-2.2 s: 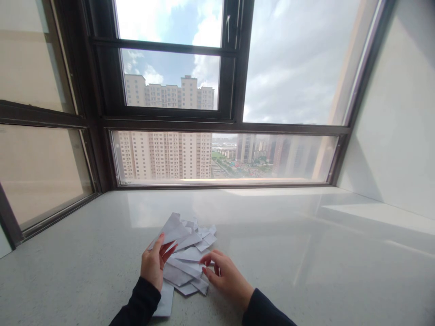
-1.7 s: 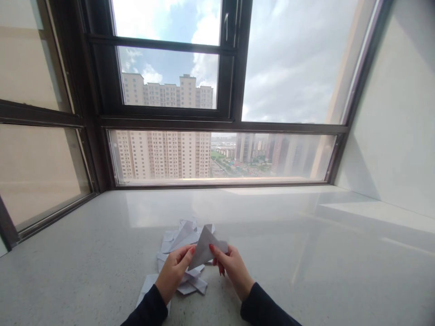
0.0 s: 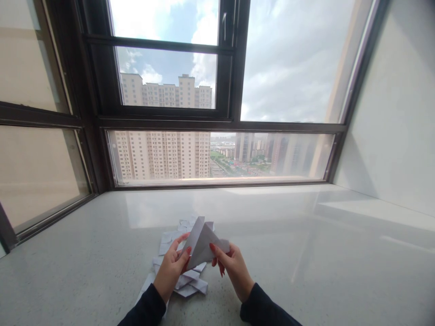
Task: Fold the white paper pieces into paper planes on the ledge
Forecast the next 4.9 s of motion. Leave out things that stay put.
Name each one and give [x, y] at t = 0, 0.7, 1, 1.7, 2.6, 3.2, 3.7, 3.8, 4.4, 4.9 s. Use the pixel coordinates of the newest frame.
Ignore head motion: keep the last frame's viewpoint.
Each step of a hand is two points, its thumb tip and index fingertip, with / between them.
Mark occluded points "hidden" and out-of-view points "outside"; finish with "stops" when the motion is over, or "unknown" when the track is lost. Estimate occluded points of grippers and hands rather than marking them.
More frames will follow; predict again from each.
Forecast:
white paper plane: [207, 247] [210, 245] [209, 245] [209, 246] [208, 246] [204, 242] [220, 236] [226, 233] [227, 233] [231, 231]
white paper plane: [186, 256] [186, 256] [186, 256] [186, 256] [186, 256] [186, 256] [186, 256] [186, 256] [200, 259] [196, 255]
left hand: [193, 246]/[189, 235] [199, 268]/[195, 234] [195, 252]/[206, 251] [199, 255]/[208, 253] [202, 257]/[210, 258] [201, 255]/[207, 253] [195, 250]/[193, 236] [188, 246]/[189, 235] [195, 280]/[192, 254] [187, 263]/[191, 246]
right hand: [213, 244]/[213, 254] [215, 242]/[216, 253] [214, 242]/[216, 253] [213, 243]/[216, 254] [212, 243]/[216, 251] [213, 243]/[216, 238] [219, 239]/[224, 255] [223, 235]/[230, 252] [224, 235]/[230, 253] [228, 233]/[233, 252]

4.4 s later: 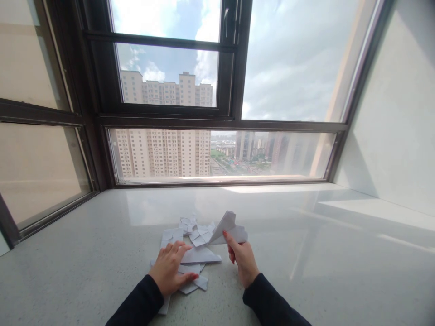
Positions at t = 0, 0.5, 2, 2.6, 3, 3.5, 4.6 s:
white paper plane: [227, 231] [231, 229] [224, 232] [220, 237] [215, 240] [209, 246] [209, 247]
white paper plane: [201, 256] [197, 252] [190, 245] [200, 245] [200, 239] hidden hidden
left hand: [196, 276]/[193, 251] [188, 259]/[191, 244] [187, 255]/[184, 235] [196, 247]/[195, 234] [196, 249]/[193, 233] [198, 249]/[206, 247] [203, 255]/[210, 252]
right hand: [225, 232]/[230, 250] [229, 231]/[233, 249] [222, 234]/[226, 251] [216, 238]/[222, 253] [213, 240]/[217, 256] [207, 248]/[215, 267] [205, 251]/[212, 268]

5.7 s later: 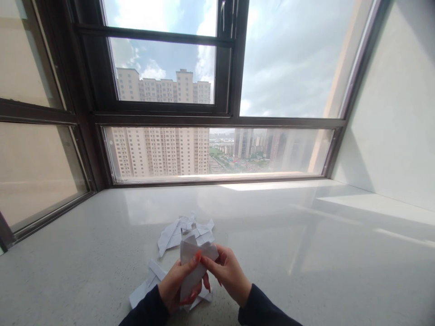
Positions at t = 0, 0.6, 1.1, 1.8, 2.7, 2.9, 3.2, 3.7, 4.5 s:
white paper plane: [195, 263] [194, 263] [194, 261] [193, 273] [191, 279] [191, 279] [191, 279] [193, 277] [204, 244]
left hand: [198, 249]/[207, 284] [203, 264]/[206, 290] [203, 270]/[201, 282] [197, 249]/[198, 240] [195, 245]/[196, 264] [196, 244]/[202, 256] [197, 245]/[203, 252] [201, 252]/[204, 242] [205, 255]/[213, 264]
right hand: [201, 259]/[200, 264] [200, 260]/[201, 264] [200, 261]/[203, 264] [199, 261]/[200, 265] [198, 267]/[195, 269] [197, 268]/[193, 269] [197, 268]/[192, 269] [197, 265]/[194, 263] [208, 244]/[209, 251]

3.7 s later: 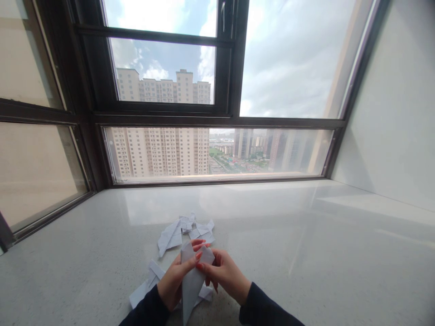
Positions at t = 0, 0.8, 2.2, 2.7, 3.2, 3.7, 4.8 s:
white paper plane: [193, 277] [204, 245] [206, 244] [205, 244] [205, 244] [205, 244] [253, 222]
left hand: [201, 252]/[205, 243] [205, 256]/[213, 264] stops
right hand: [198, 265]/[194, 263] [209, 244]/[210, 251] [209, 244]/[211, 251] [209, 243]/[211, 251] [209, 244]/[211, 250] [208, 244]/[210, 251] [258, 225]/[259, 230]

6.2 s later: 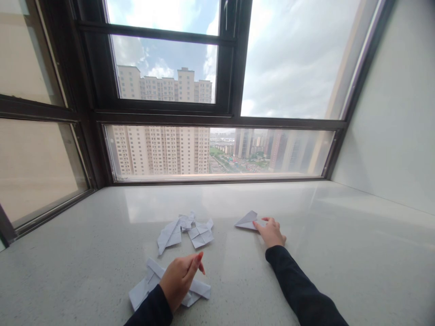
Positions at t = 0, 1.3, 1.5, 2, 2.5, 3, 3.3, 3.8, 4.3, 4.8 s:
white folded paper boat: [197, 289] [197, 289] [197, 289] [181, 274] [194, 251] [189, 240] [181, 234] [164, 230] [173, 239] [185, 238]
white folded paper boat: hidden [183, 287] [183, 287] [183, 287] [183, 287] [183, 287] [183, 287] [183, 254] [192, 231] [190, 239]
left hand: [200, 256]/[203, 277] [175, 232]/[185, 249] [169, 230]/[179, 244] [175, 235]/[184, 250] [182, 238]/[187, 247] [185, 237]/[183, 248] [177, 232]/[176, 241] [160, 230]/[160, 234] [174, 233]/[174, 236] [187, 246]/[189, 238]
right hand: [257, 222]/[264, 221] [192, 283]/[201, 263] [178, 306]/[189, 273] [198, 277]/[196, 275] [206, 246]/[204, 251] [212, 240]/[213, 241] [184, 280]/[190, 270] [199, 252]/[199, 255] [213, 238]/[212, 240] [209, 238]/[209, 242]

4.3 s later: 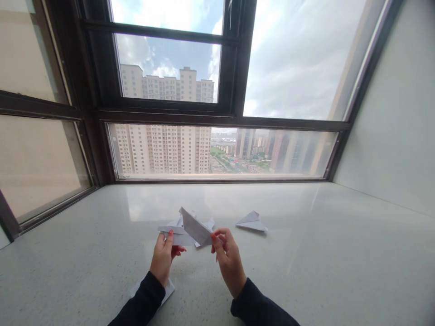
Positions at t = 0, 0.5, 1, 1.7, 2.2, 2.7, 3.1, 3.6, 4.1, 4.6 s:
white folded paper boat: [177, 235] [189, 235] [189, 241] hidden hidden hidden hidden hidden hidden hidden
white folded paper boat: [196, 228] [193, 236] [191, 242] [191, 241] [192, 243] [197, 236] [205, 229] [203, 230] [200, 231] [204, 228]
white folded paper boat: [168, 229] [168, 229] [168, 229] [168, 229] [168, 229] [168, 229] [172, 232] [178, 228] [184, 242] [187, 242]
left hand: [176, 231]/[176, 234] [188, 244]/[190, 236] [188, 236]/[190, 234] [188, 236]/[188, 233] [190, 237]/[189, 235] [182, 236]/[185, 232] [165, 247]/[169, 232] [171, 238]/[178, 228] [188, 248]/[190, 233] [187, 241]/[185, 227]
right hand: [215, 236]/[213, 238] [210, 237]/[210, 241] [207, 239]/[208, 243] [206, 241]/[207, 244] [202, 247]/[205, 243] [206, 241]/[205, 244] [213, 234]/[211, 237] stops

